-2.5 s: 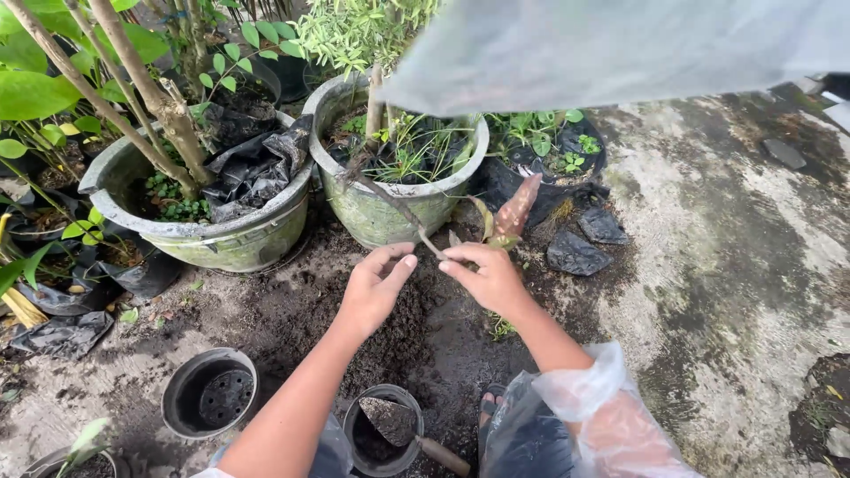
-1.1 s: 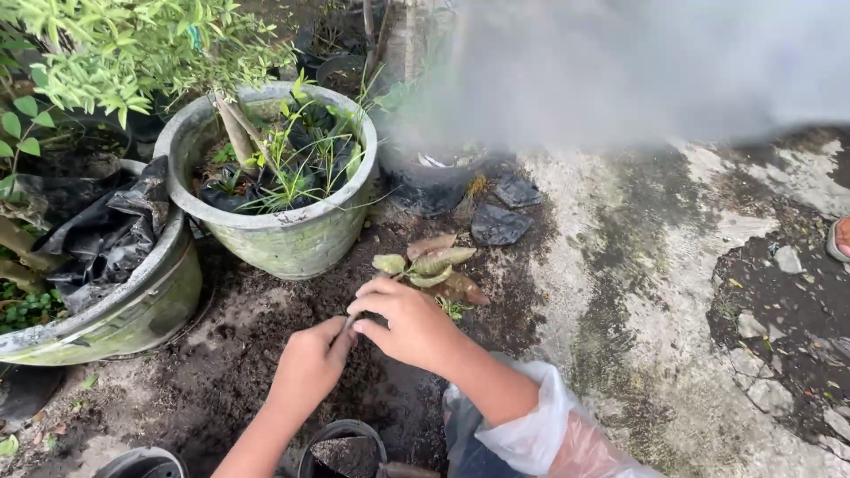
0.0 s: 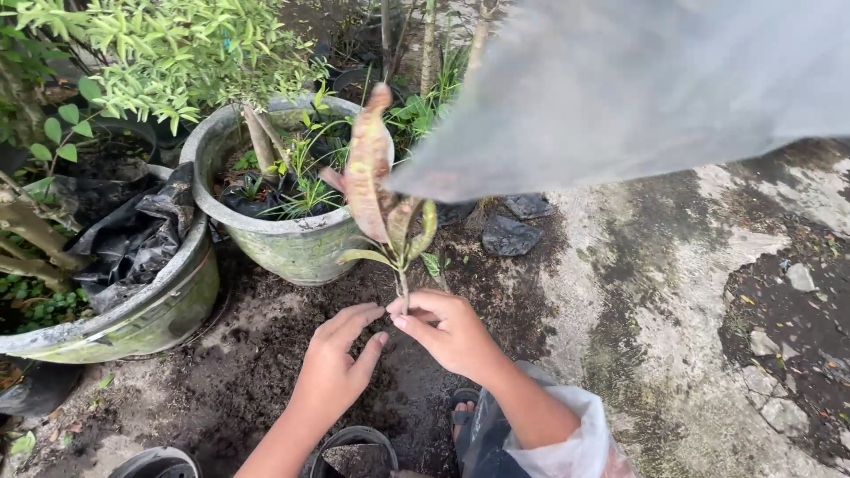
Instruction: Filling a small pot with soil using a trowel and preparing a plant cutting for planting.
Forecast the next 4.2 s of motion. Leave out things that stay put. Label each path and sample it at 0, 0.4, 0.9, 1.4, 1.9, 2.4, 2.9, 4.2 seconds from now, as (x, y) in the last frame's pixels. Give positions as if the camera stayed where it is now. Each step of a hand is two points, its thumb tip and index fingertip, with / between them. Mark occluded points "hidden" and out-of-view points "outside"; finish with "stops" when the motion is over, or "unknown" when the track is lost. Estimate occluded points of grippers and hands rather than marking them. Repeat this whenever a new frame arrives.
croton cutting with red-spotted leaves: (396, 246) (366, 262) (329, 283) (345, 266) (347, 269) (357, 258) (343, 268) (360, 292)
left hand: (380, 341)/(381, 313) (366, 322)/(377, 303) (336, 322)/(346, 306) (327, 330)/(310, 315) (331, 348)/(319, 294) (350, 352)/(329, 295) (347, 354)/(331, 299) (353, 340)/(336, 320)
right hand: (401, 324)/(391, 312) (379, 342)/(368, 327) (364, 355)/(349, 343) (372, 341)/(359, 326) (378, 345)/(364, 331) (379, 334)/(364, 318) (377, 336)/(364, 323) (365, 363)/(350, 348)

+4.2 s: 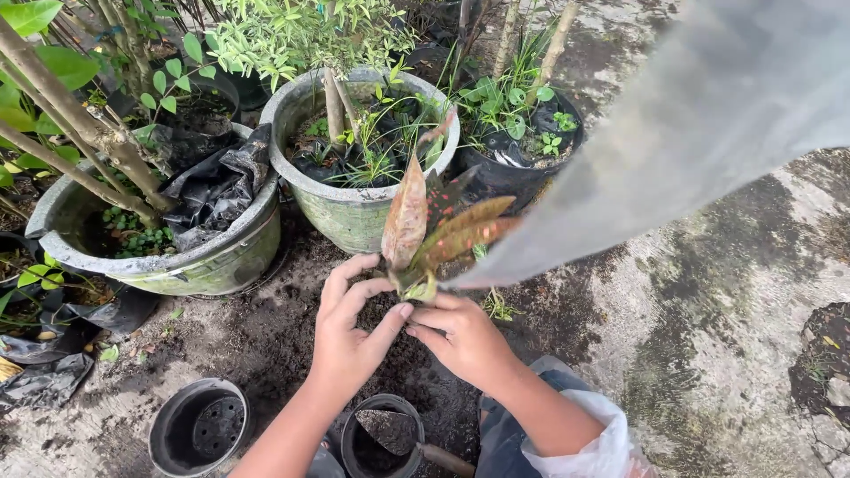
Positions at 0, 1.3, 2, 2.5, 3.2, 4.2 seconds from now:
croton cutting with red-spotted leaves: (418, 266) (416, 273) (397, 281) (391, 279) (393, 274) (392, 292)
left hand: (407, 311)/(394, 289) (413, 320)/(413, 298) (418, 330)/(421, 310) (403, 329)/(411, 290) (398, 333)/(409, 276) (370, 296)/(339, 265)
right hand: (414, 334)/(403, 318) (429, 340)/(425, 335) (442, 329)/(431, 330) (439, 331)/(427, 328) (427, 337)/(408, 313) (427, 342)/(408, 311)

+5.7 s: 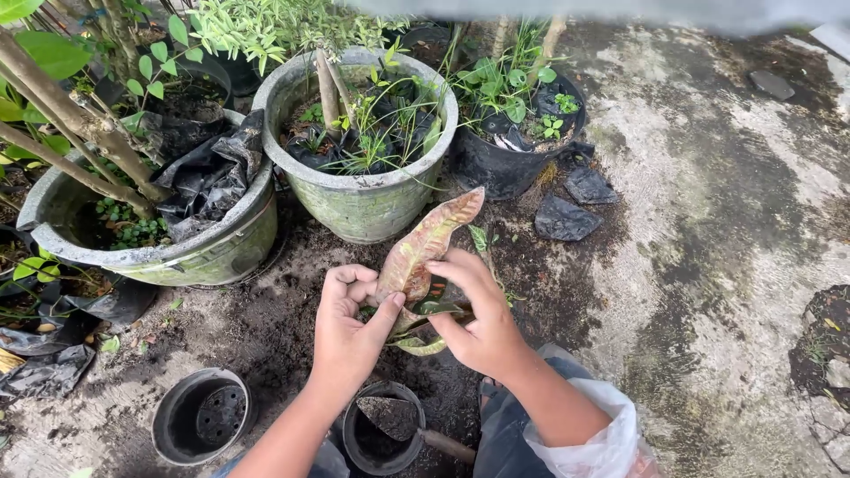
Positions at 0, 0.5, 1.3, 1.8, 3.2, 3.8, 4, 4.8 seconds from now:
croton cutting with red-spotted leaves: (414, 285) (422, 290) (429, 298) (431, 304) (419, 296) (428, 298) (412, 276) (356, 266)
left hand: (396, 302)/(373, 276) (404, 308)/(387, 283) (416, 314)/(398, 286) (415, 315)/(398, 284) (400, 292)/(414, 309) (401, 306)/(410, 289) (382, 294)/(393, 275) (358, 267)/(350, 265)
right hand: (438, 316)/(432, 266) (426, 313)/(479, 223) (467, 268)/(452, 237) (442, 298)/(443, 280) (429, 294)/(427, 298) (438, 285)/(443, 245) (489, 240)/(486, 232) (391, 322)/(404, 329)

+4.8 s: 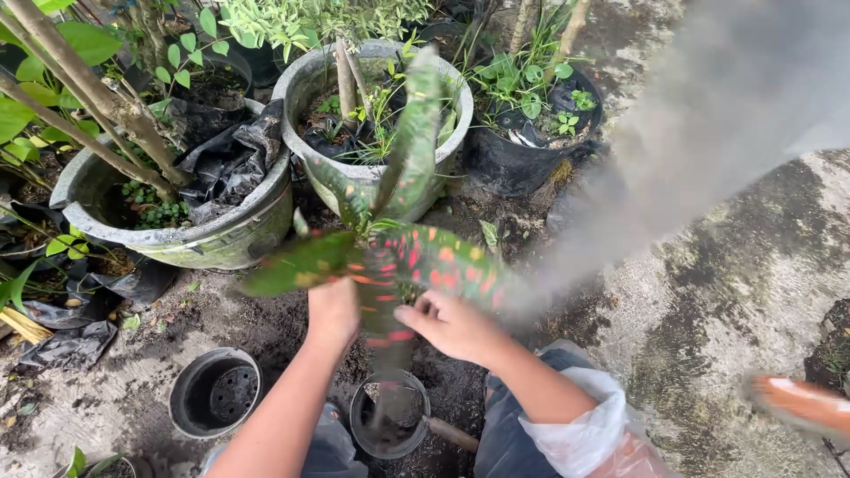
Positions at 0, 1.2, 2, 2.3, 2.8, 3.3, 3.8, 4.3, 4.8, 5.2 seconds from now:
croton cutting with red-spotted leaves: (372, 252) (395, 268) (399, 284) stops
left hand: (374, 254)/(366, 251) (367, 285)/(375, 259) (370, 280)/(377, 276) (373, 284)/(374, 277) (383, 289)/(388, 278) (376, 291)/(390, 286) (385, 298)/(391, 290) (378, 289)/(386, 286) stops
right hand: (404, 309)/(416, 318) (448, 290)/(430, 273) (448, 300)/(431, 280) (442, 296)/(427, 276) (441, 299)/(427, 278) (438, 300)/(426, 278) (437, 301)/(427, 278) (428, 292)/(420, 268) stops

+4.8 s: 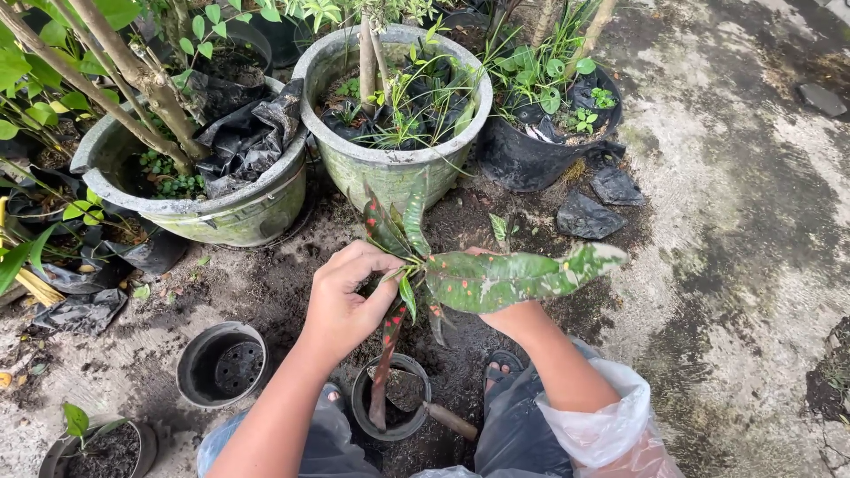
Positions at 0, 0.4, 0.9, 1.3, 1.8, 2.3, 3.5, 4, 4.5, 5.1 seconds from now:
croton cutting with red-spotted leaves: (417, 268) (419, 266) (428, 257) (445, 249) (426, 260) (428, 261) (417, 270) stops

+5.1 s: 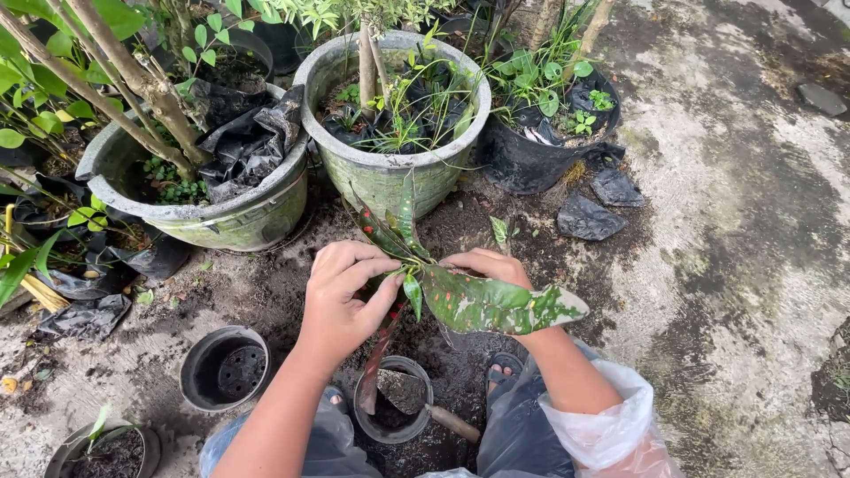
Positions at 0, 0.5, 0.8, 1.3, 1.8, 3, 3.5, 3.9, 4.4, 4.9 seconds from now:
croton cutting with red-spotted leaves: (418, 267) (417, 267) (401, 267) (341, 313) (346, 308) (411, 341) (396, 349) (386, 344) (383, 342) (376, 342)
left hand: (398, 272)/(399, 266) (390, 270)/(392, 268) (336, 280)/(340, 281) (337, 402)/(329, 374) (377, 401)/(354, 389) (387, 408)/(382, 382) (399, 410)/(398, 405) (398, 401)/(398, 402) (389, 399)/(386, 396) (388, 400)/(386, 399)
right hand: (448, 284)/(444, 265) (448, 267)/(444, 262) (445, 277)/(440, 270) (388, 323)/(387, 322) (372, 338)/(374, 335) (406, 369)/(408, 369) (392, 388)/(396, 389) (416, 400)/(416, 380) (430, 391)/(446, 366) (438, 394)/(447, 373)

